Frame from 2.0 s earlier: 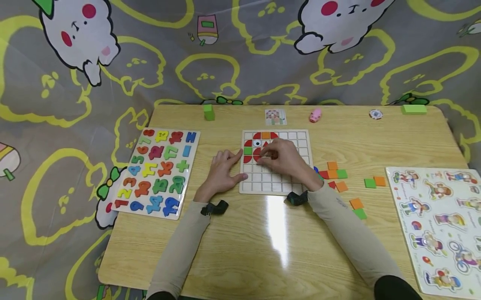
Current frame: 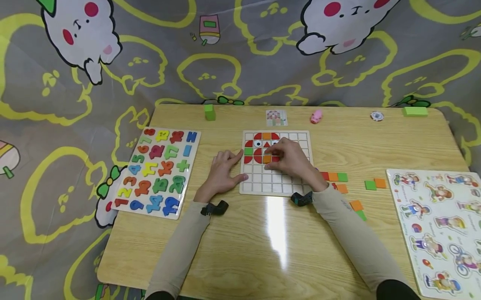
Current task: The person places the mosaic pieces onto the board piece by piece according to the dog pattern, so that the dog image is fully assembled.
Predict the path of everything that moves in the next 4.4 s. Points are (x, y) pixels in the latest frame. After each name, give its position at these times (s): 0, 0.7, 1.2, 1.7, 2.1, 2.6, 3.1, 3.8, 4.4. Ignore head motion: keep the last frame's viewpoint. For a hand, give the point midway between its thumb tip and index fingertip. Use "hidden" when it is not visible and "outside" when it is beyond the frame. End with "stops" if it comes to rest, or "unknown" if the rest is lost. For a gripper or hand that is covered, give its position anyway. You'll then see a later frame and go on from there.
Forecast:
green square tile: (343, 177) (344, 175) (345, 174) (299, 156) (268, 168) stops
right hand: (273, 160) (312, 158) (347, 172) (304, 158) (275, 170) (276, 169) (330, 186) (331, 192) (329, 180)

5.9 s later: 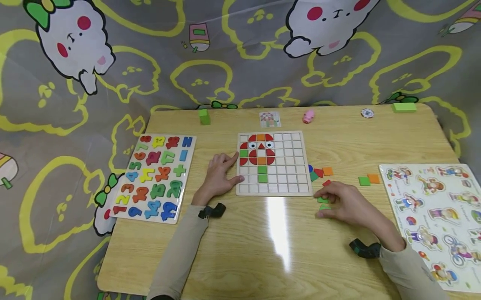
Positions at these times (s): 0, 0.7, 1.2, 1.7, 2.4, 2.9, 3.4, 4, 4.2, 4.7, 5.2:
green square tile: (325, 208) (321, 191) (270, 185) (263, 187) stops
orange square tile: (328, 171) (328, 171) (328, 171) (328, 171) (328, 171) (329, 165) (275, 169) stops
orange square tile: hidden hidden (336, 186) (336, 186) (336, 186) (336, 186) (336, 186) (336, 186) (336, 186) (337, 184) (300, 163)
right hand: (320, 204) (323, 192) (280, 185) (270, 189) (326, 169) (330, 163) (282, 168) (289, 166) (329, 174) (345, 184) (311, 163)

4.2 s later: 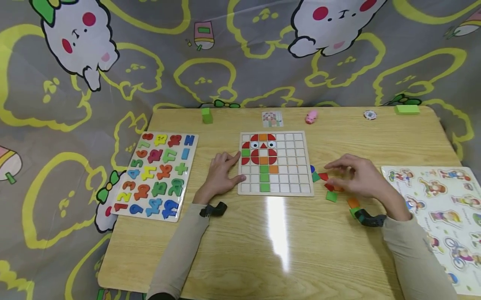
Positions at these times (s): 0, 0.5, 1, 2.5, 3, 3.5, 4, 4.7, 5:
orange square tile: (339, 187) (339, 185) (302, 163) (274, 178) stops
orange square tile: (375, 179) (375, 179) (375, 179) hidden (376, 180) (329, 159) (282, 169) stops
right hand: (331, 175) (347, 185) (313, 163) (362, 169) (379, 181) (335, 161) (290, 170) (337, 179) (355, 199)

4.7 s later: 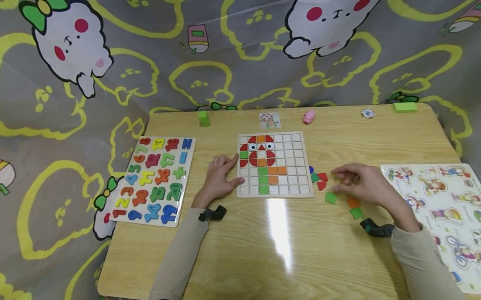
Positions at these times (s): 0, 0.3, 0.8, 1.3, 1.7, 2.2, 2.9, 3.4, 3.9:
orange square tile: (353, 203) (353, 201) (343, 185) (288, 176) (283, 179) stops
teal quarter-circle tile: (315, 178) (315, 178) (315, 178) hidden hidden hidden (314, 177) (318, 178) (316, 162)
right hand: (336, 180) (355, 199) (344, 183) (293, 179) (290, 180) (313, 174) (322, 177) (322, 177) (322, 163)

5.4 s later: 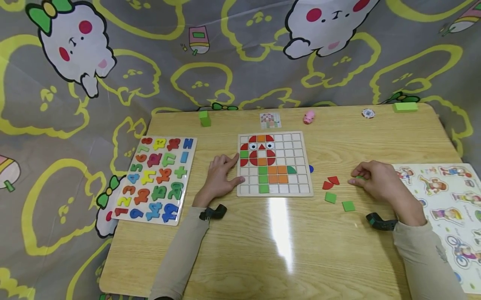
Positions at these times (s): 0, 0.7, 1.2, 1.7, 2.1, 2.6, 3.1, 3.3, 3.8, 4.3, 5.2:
green square tile: (358, 178) (311, 174) (293, 178) stops
green square tile: (348, 206) (348, 206) (348, 206) (348, 206) (348, 206) (349, 206) (307, 177) (296, 180) (293, 187) stops
red quarter-circle tile: (334, 180) (334, 180) (334, 180) (334, 180) (334, 180) (334, 180) (334, 180) (334, 180) (334, 180) (334, 180) (337, 170)
right hand: (356, 177) (319, 168) (302, 174) (300, 171) (331, 180) (355, 204) (315, 172) (305, 181) (302, 187) (327, 177) (342, 170)

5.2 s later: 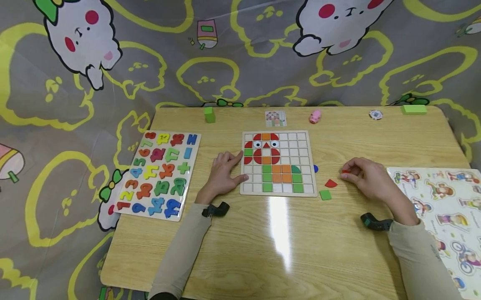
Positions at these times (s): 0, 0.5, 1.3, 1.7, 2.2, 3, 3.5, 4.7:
green square tile: (325, 195) (325, 195) (325, 195) (325, 195) (325, 195) (320, 153) (285, 152) (286, 151)
red quarter-circle tile: (345, 172) (302, 140) (283, 143) stops
red quarter-circle tile: (331, 183) (331, 183) (331, 183) (331, 183) (331, 183) (331, 183) (331, 183) (329, 162)
right hand: (347, 172) (306, 141) (290, 140) (292, 140) (330, 176) (322, 154) (291, 152) (338, 162)

